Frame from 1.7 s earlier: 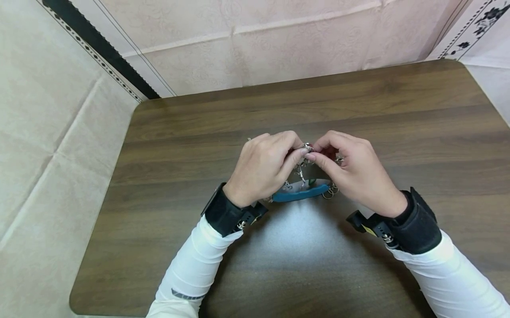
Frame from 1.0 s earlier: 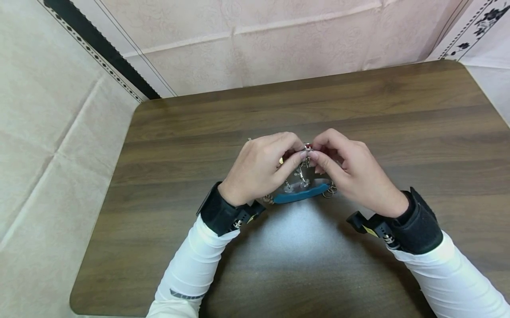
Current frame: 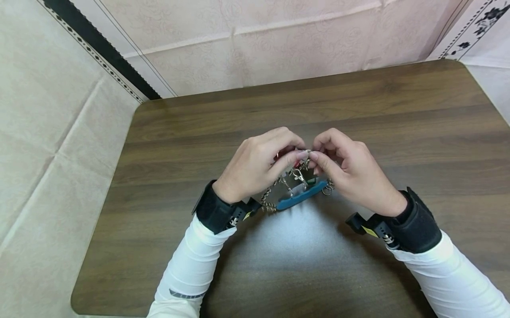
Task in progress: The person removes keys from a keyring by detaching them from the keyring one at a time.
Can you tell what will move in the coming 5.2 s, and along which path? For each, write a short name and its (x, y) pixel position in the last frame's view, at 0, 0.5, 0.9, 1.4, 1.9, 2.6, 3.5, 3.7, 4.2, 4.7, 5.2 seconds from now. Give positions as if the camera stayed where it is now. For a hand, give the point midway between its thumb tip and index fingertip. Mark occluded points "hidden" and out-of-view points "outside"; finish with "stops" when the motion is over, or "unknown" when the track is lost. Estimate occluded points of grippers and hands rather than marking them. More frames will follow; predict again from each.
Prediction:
key with a red tag: (298, 164) (302, 158) (305, 152) (309, 146) hidden hidden hidden hidden hidden hidden hidden

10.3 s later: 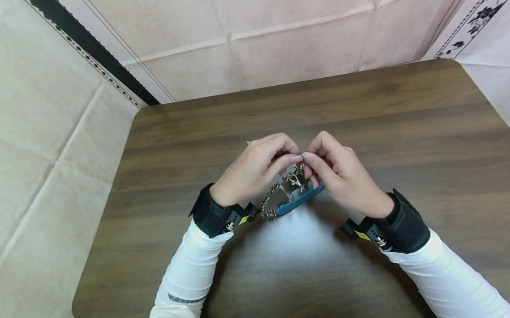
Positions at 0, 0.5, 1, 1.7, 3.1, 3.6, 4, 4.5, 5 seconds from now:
metal key organizer with many rings and a blue handle: (293, 188) (292, 188) (293, 187) (292, 185) (300, 182) (300, 173) (310, 177) (319, 175) (316, 177)
key with a red tag: (300, 165) hidden hidden (298, 151) (278, 152) hidden hidden hidden (274, 170)
left hand: (297, 161) (296, 162) (296, 160) (295, 160) (272, 146) (270, 159) (270, 165) (263, 165) (264, 154)
right hand: (305, 159) (305, 158) (305, 160) (304, 158) (314, 154) (320, 147) (326, 144) (325, 145) (321, 152)

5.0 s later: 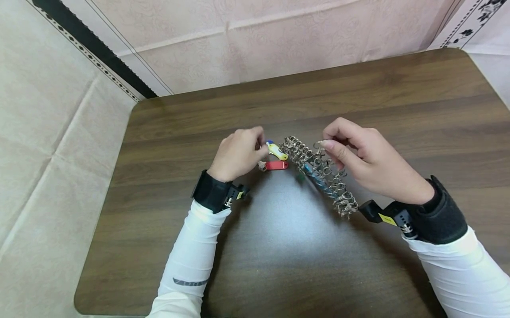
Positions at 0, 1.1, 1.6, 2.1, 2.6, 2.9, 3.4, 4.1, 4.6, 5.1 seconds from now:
metal key organizer with many rings and a blue handle: (318, 173) (315, 170) (314, 167) (316, 155) (315, 140) (313, 133) (314, 134) (314, 133) (316, 135) (316, 138)
left hand: (264, 149) (299, 162) (296, 170) (297, 156) (291, 147) (288, 143) (290, 143) (291, 143) (294, 145) (297, 148)
right hand: (323, 148) (321, 151) (322, 144) (329, 132) (314, 156) (299, 161) (291, 169) (302, 165) (307, 163) (313, 157)

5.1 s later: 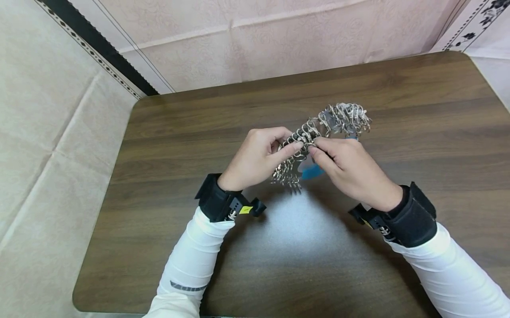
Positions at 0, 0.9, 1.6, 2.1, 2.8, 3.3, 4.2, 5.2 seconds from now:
metal key organizer with many rings and a blue handle: (318, 138) (309, 166) (302, 171) (301, 183) (306, 181) (305, 181) stops
left hand: (299, 147) (308, 159) (311, 143) (309, 148) stops
right hand: (315, 157) (318, 157) (323, 155) (315, 161) (314, 160) (314, 160) (317, 145) (317, 148)

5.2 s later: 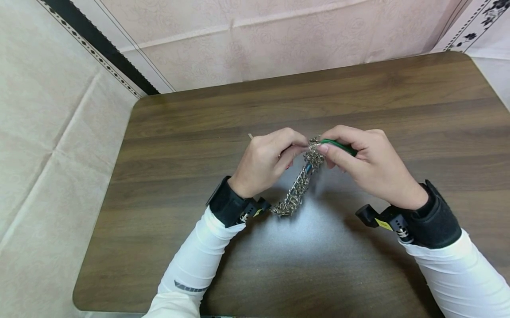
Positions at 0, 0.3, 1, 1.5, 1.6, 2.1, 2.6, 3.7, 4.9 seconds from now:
left hand: (306, 147) (314, 147) (317, 149) (309, 142) (309, 142) (308, 143) (312, 143) (313, 150) (308, 143)
right hand: (318, 148) (321, 145) (325, 136) (327, 138) (323, 143) (314, 149) (317, 148) (320, 142) (315, 150)

